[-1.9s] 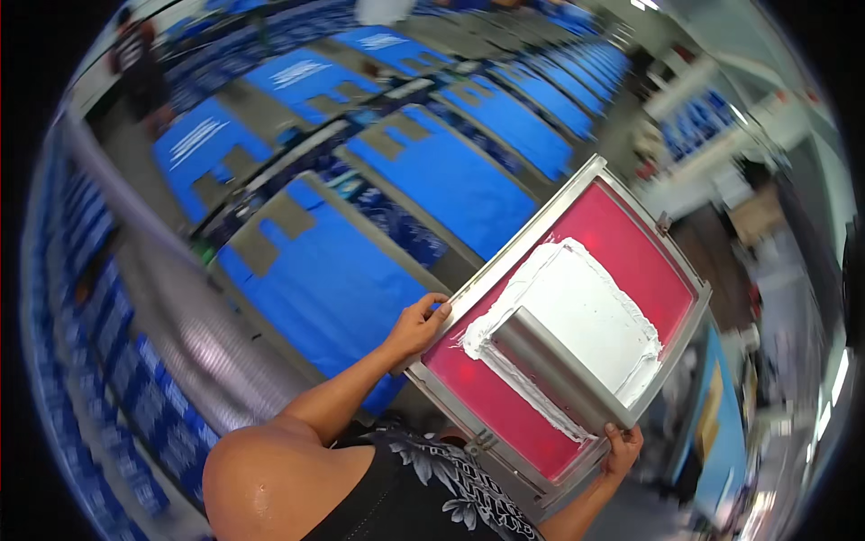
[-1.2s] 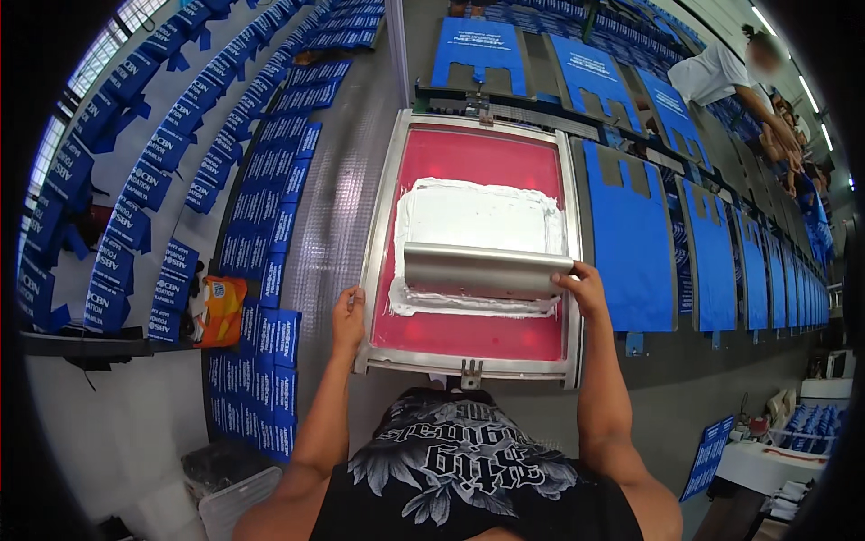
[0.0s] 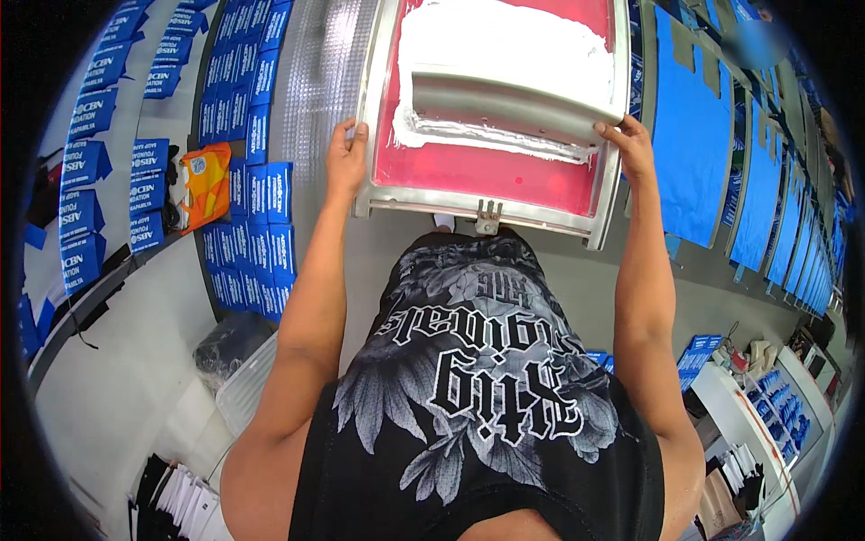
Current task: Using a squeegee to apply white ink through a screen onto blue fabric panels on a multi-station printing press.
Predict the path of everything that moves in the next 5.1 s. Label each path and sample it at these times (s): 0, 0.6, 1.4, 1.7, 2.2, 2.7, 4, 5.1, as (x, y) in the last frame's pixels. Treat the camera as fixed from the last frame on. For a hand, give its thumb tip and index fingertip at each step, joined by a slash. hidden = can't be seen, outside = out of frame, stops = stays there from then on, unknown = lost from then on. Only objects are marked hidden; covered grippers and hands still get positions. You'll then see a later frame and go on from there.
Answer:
metal-framed red printing screen: (495, 84) (502, 82) (502, 82) (502, 82) (502, 82) (502, 82) (510, 85) (674, 151)
metal squeegee: (511, 101) (509, 66) (508, 57) (502, 96) (503, 143) (503, 3) (508, 115) (683, 173)
left hand: (366, 127)/(359, 126) (436, 62)/(435, 46) (441, 55)/(440, 46) (429, 97)/(433, 85) (429, 135)/(438, 120) (452, 59)/(424, 45) (442, 194)/(428, 200) (598, 168)/(581, 158)
right hand: (597, 127)/(598, 112) (595, 92)/(581, 72) (593, 81)/(578, 66) (583, 125)/(567, 105) (580, 161)/(566, 139) (599, 32)/(576, 14) (580, 143)/(581, 126) (726, 197)/(723, 182)

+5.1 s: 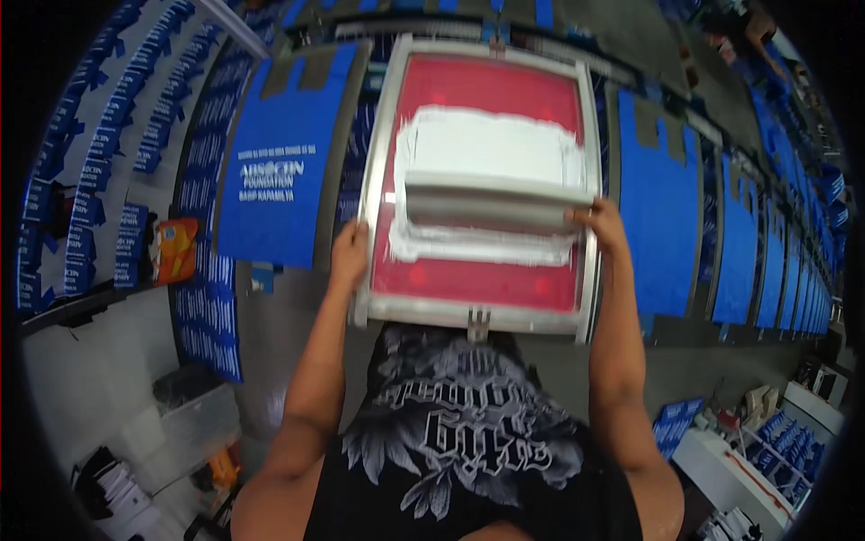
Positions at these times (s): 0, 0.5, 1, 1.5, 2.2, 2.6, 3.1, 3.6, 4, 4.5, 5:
metal-framed red printing screen: (484, 183) (486, 185) (487, 179) (487, 179) (487, 179) (487, 179) (487, 179) (489, 181) (494, 176) (499, 189) (617, 216)
metal squeegee: (497, 204) (495, 196) (492, 244) (489, 267) (491, 224) (490, 266) (493, 102) (494, 108) (494, 267) (504, 200) (629, 251)
left hand: (362, 223)/(360, 217) (366, 208)/(365, 203) (426, 237)/(425, 223) (413, 271)/(424, 247) (424, 220)/(432, 202) (417, 256)/(425, 239) (436, 137)/(419, 107) (486, 332)/(481, 350) (486, 321)/(481, 340) (409, 246)/(391, 254) (519, 260)/(505, 245)
right hand: (569, 216)/(570, 199) (566, 210)/(568, 195) (572, 256)/(561, 241) (566, 276)/(554, 255) (566, 232)/(553, 212) (566, 271)/(553, 253) (578, 128)/(560, 112) (550, 124)/(533, 103) (540, 280)/(528, 257) (574, 225)/(574, 216) (688, 266)/(684, 251)

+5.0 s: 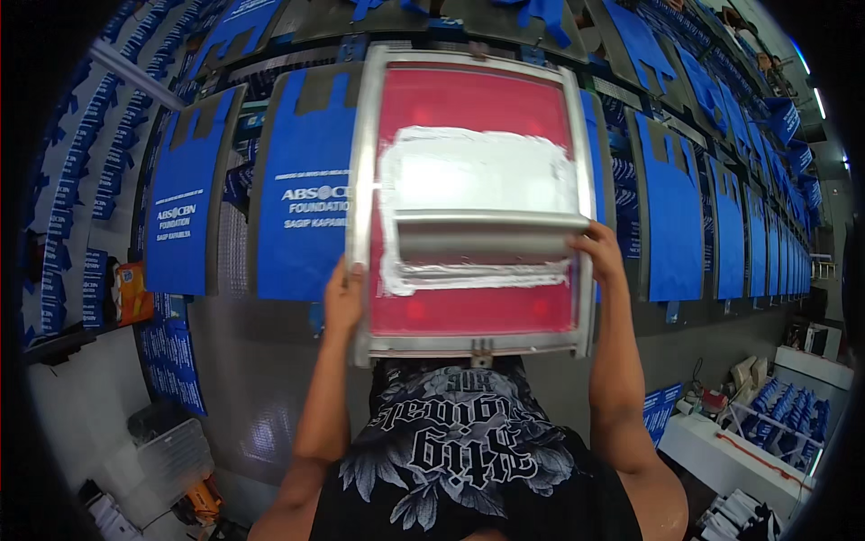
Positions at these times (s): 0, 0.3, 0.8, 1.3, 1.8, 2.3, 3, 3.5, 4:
metal-framed red printing screen: (477, 203) (536, 209) (535, 216) (539, 203) stops
metal squeegee: (492, 237) (548, 238) (541, 222) (552, 274) (545, 231) (547, 176) (551, 283) (555, 284) (546, 141)
left hand: (357, 264)/(352, 252) (433, 258)/(425, 248) (432, 239)/(420, 233) (499, 268)/(496, 242) (486, 249)/(494, 228) (493, 187)/(489, 174) (487, 282)/(496, 263) (493, 277)/(503, 259) (506, 155)/(491, 128)
right hand: (570, 241)/(566, 226) (616, 246)/(612, 232) (609, 231)/(605, 217) (610, 280)/(602, 264) (602, 245)/(593, 228) (606, 196)/(593, 183) (609, 283)/(596, 268) (611, 280)/(598, 263) (605, 161)/(592, 145)

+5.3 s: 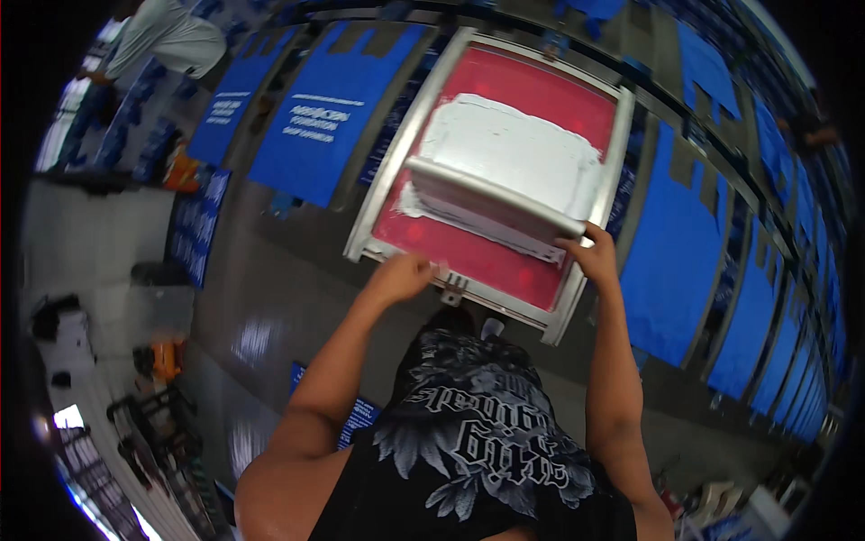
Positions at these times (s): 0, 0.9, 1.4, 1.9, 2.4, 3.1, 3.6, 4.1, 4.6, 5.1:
metal-framed red printing screen: (500, 176) (653, 259) (656, 263) (658, 271) (677, 268) (655, 275) (661, 268) stops
metal squeegee: (496, 203) (658, 286) (663, 288) (664, 289) (675, 290) (654, 278) (644, 306) (673, 239) (648, 300) (646, 331)
left hand: (434, 260)/(418, 266) (565, 270)/(554, 256) (570, 282)/(557, 268) (576, 287)/(562, 272) (584, 279)/(571, 263) (570, 266)/(556, 251) (590, 286)/(579, 256) (629, 232)/(637, 215) (607, 282)/(616, 267) (607, 311)/(619, 297)
right hand: (561, 241)/(565, 229) (704, 321)/(704, 309) (708, 317)/(708, 304) (711, 321)/(712, 306) (714, 320)/(712, 308) (698, 312)/(698, 300) (691, 336)/(691, 319) (699, 272)/(699, 256) (688, 319)/(686, 301) (686, 343)/(682, 325)

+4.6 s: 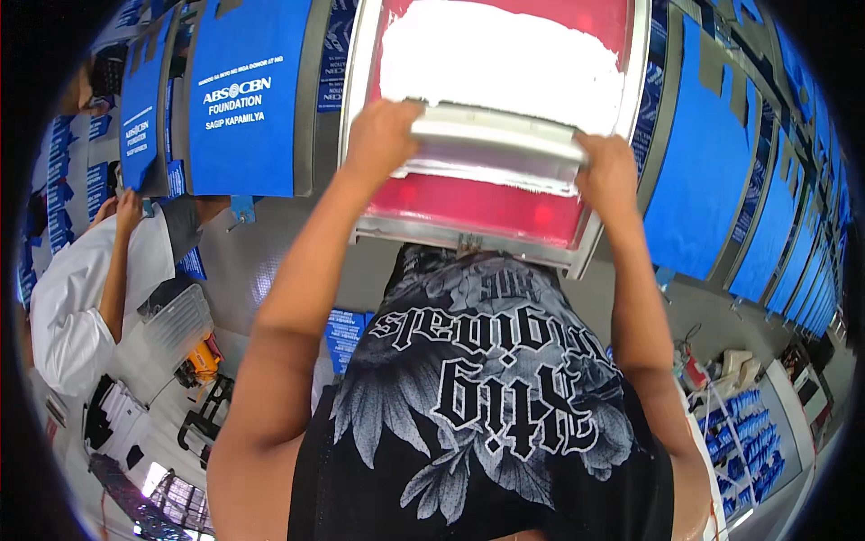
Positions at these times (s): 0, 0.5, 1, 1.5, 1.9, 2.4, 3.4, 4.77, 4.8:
metal-framed red printing screen: (493, 95) (493, 95) (493, 95) (493, 95) (494, 82) (503, 91) (499, 93) (694, 183) (693, 184)
metal squeegee: (495, 139) (491, 183) (492, 181) (520, 10) (505, 2) (517, 10) (494, 118) (694, 195) (694, 196)
left hand: (412, 129)/(421, 107) (409, 166)/(420, 144) (408, 166)/(417, 142) (448, 4)/outside (463, 255)/(448, 266) (484, 274)/(478, 292) (327, 143)/(317, 137) (610, 184)/(589, 161) (610, 186)/(587, 161)
right hand: (591, 162)/(581, 136) (589, 199)/(576, 171) (588, 204)/(575, 172) (616, 45)/(603, 20) (603, 37)/(588, 9) (603, 47)/(575, 13) (581, 148)/(582, 132) (737, 232)/(736, 217) (737, 232)/(735, 218)

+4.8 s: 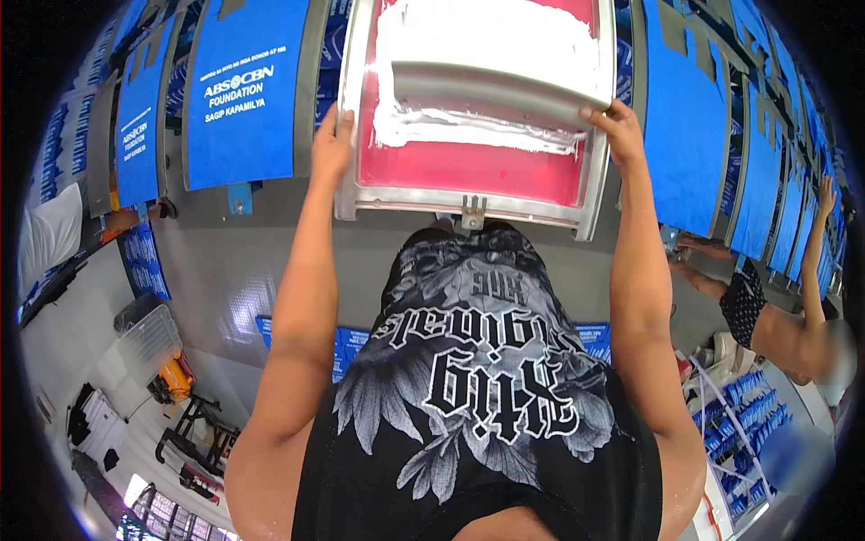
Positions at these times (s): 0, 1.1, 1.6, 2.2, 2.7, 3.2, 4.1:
metal squeegee: (497, 91) (486, 137) (489, 154) (488, 127) outside outside (487, 104)
left hand: (351, 112)/(339, 103) (407, 142)/(416, 120) (404, 150)/(415, 129) (404, 128)/(415, 109) (410, 4)/outside (486, 236)/(475, 254) (401, 167)/(390, 174)
right hand: (585, 113)/(584, 100) (574, 157)/(561, 131) (576, 162)/(560, 136) (572, 146)/(559, 126) (588, 9)/outside outside (575, 131)/(576, 114)

